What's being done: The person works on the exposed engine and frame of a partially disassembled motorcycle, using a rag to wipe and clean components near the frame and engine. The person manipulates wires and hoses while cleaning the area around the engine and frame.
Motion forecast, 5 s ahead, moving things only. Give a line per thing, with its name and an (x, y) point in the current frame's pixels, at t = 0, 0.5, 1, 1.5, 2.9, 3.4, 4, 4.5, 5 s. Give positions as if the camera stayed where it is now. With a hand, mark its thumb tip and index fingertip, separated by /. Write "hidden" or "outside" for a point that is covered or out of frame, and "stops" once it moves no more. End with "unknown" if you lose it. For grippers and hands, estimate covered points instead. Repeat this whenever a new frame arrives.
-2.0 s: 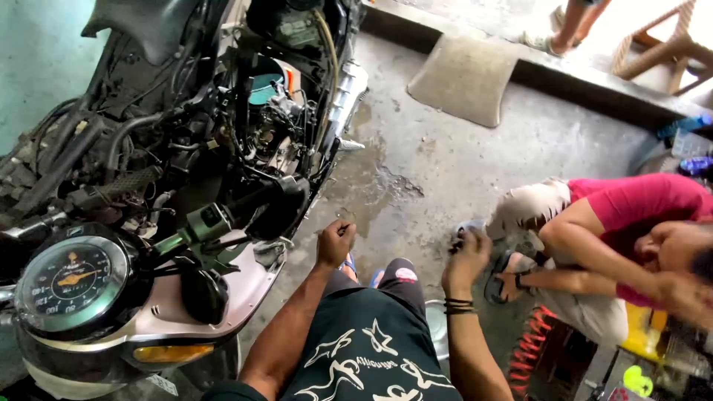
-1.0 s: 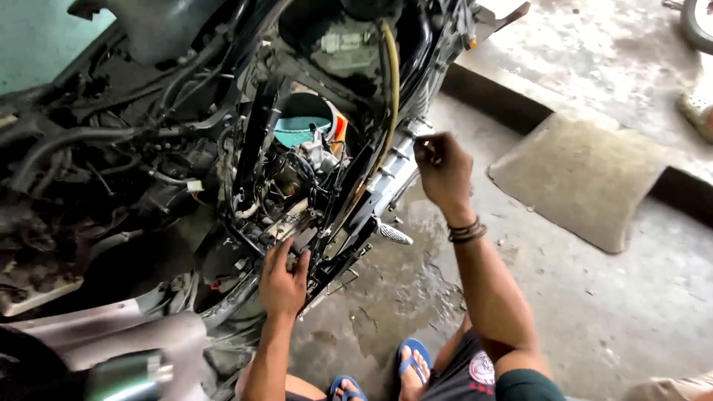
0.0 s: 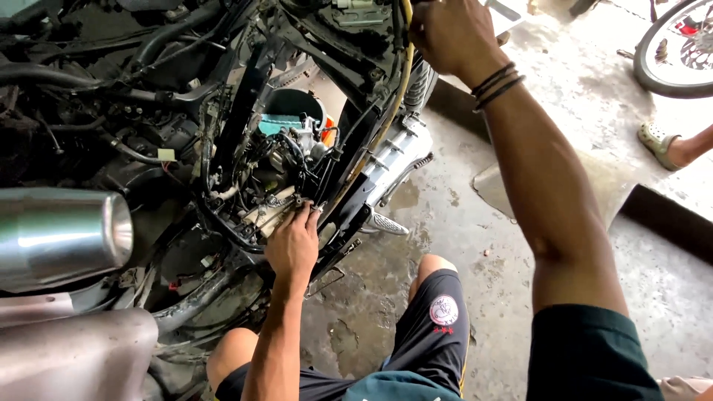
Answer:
small dark cleaning brush: (422, 18) (424, 13) (421, 38) (418, 61) (412, 87) (415, 90) (412, 79) (410, 97) (404, 113)
right hand: (412, 33)/(415, 35) (430, 12)/(427, 22) (420, 35)/(427, 47) (415, 60)/(426, 67) (410, 86)/(414, 91) (420, 86)/(417, 93) (416, 80)/(419, 81) (407, 96)/(415, 94) (399, 106)/(420, 119)

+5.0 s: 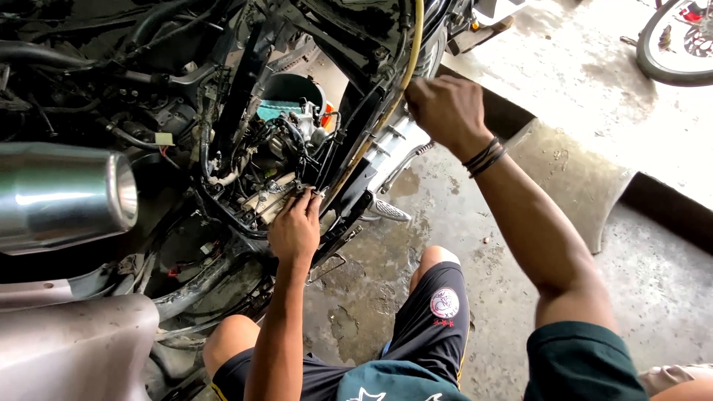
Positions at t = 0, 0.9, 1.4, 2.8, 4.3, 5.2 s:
small dark cleaning brush: (409, 96) (399, 123) (395, 119) (389, 115) (389, 126) (377, 133)
right hand: (403, 88)/(425, 102) (402, 126)/(410, 126) (399, 123)/(409, 130) (395, 121)/(401, 123) (395, 132)/(394, 131) (382, 140)/(390, 149)

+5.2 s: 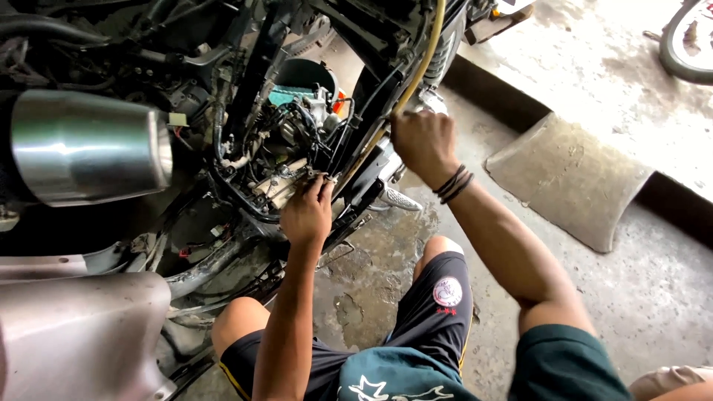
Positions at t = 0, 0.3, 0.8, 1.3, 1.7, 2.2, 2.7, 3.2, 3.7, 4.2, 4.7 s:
small dark cleaning brush: (392, 119) (400, 126) (417, 112) (398, 138) (384, 154) (378, 156) (371, 164) (362, 184) (349, 193) (348, 192) (336, 202)
left hand: (332, 184)/(322, 176) (330, 186)/(323, 178) (330, 184)/(322, 177) (332, 184)/(322, 177) (331, 184)/(321, 177) (330, 185)/(323, 178) (330, 185)/(321, 178) (331, 185)/(323, 176) (309, 213)/(304, 204) (310, 220)/(307, 215) (311, 217)/(308, 215)
right hand: (398, 126)/(405, 136) (400, 132)/(401, 130) (416, 115)/(413, 113) (397, 143)/(395, 139) (384, 156)/(386, 161) (378, 162)/(382, 162) (364, 175)/(366, 175) (359, 192)/(362, 189) (346, 200)/(352, 197) (345, 196)/(351, 196) (336, 209)/(339, 206)

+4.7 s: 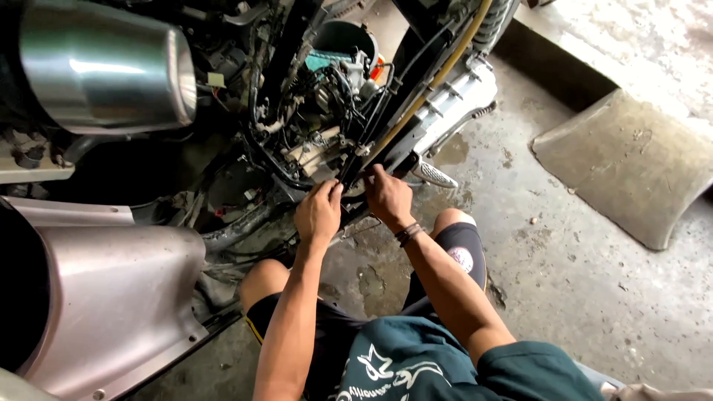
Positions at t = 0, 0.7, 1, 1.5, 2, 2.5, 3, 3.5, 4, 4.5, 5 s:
small dark cleaning brush: (367, 173) (371, 168) (382, 155) (372, 164) (377, 160) (380, 157) (410, 128) (394, 140) (426, 108) (437, 98) (431, 98)
right hand: (365, 180)/(369, 176) (368, 174)/(377, 174) (377, 159)/(388, 161) (370, 175)/(377, 169) (380, 171)/(383, 167) (380, 166)/(386, 163) (410, 136)/(412, 134) (391, 149)/(393, 147) (422, 116)/(426, 113) (435, 105)/(436, 100) (428, 107)/(435, 105)

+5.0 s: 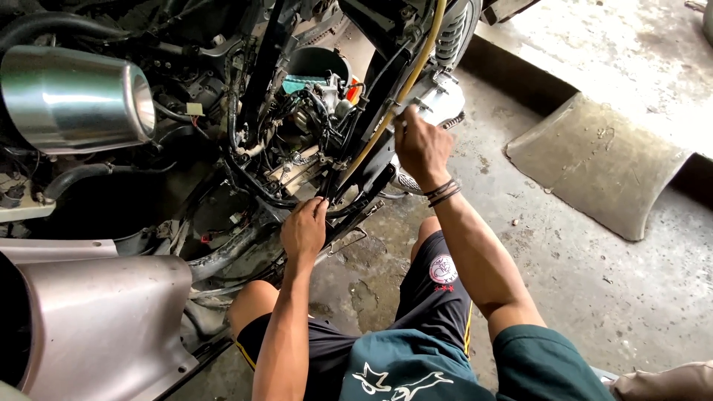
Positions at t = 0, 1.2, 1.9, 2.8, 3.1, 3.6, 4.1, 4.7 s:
small dark cleaning brush: (401, 114) (423, 105) (415, 112) (444, 67) (418, 99) (420, 83) (408, 119) (399, 127)
crumpled gray rag: hidden hidden hidden (393, 185) (390, 180) (370, 227) (355, 235) (348, 236)
left hand: (325, 203)/(322, 202) (327, 202)/(322, 202) (329, 213)/(323, 206) (413, 182)/(412, 177) (412, 172)/(412, 169) (390, 225)/(390, 218) (374, 234)/(375, 226) (369, 232)/(370, 227)
right hand: (399, 121)/(405, 120) (417, 113)/(422, 107) (408, 118)/(413, 112) (446, 64)/(447, 53) (413, 100)/(410, 97) (421, 87)/(419, 83) (411, 122)/(409, 119) (399, 130)/(400, 127)

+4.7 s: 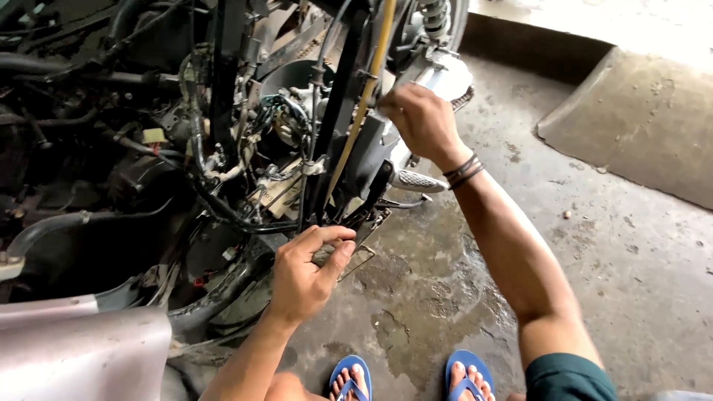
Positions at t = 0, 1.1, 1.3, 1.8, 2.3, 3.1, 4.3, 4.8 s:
small dark cleaning brush: (381, 105) hidden hidden hidden (336, 201) (484, 156) (468, 176) (460, 165)
crumpled gray rag: (323, 254) (288, 252) (289, 250) (281, 244) (290, 244) (316, 231) hidden hidden
left hand: (351, 245)/(353, 238) (299, 233)/(305, 225) (302, 232)/(307, 224) (289, 223)/(298, 216) (299, 225)/(307, 219) (332, 231)/(330, 216) unknown
right hand: (381, 108)/(383, 106) (340, 211)/(350, 216) (341, 207)/(350, 211) (336, 209)/(347, 212) (339, 199)/(349, 202) (477, 163)/(482, 160) (444, 184)/(452, 180) (434, 171)/(451, 174)

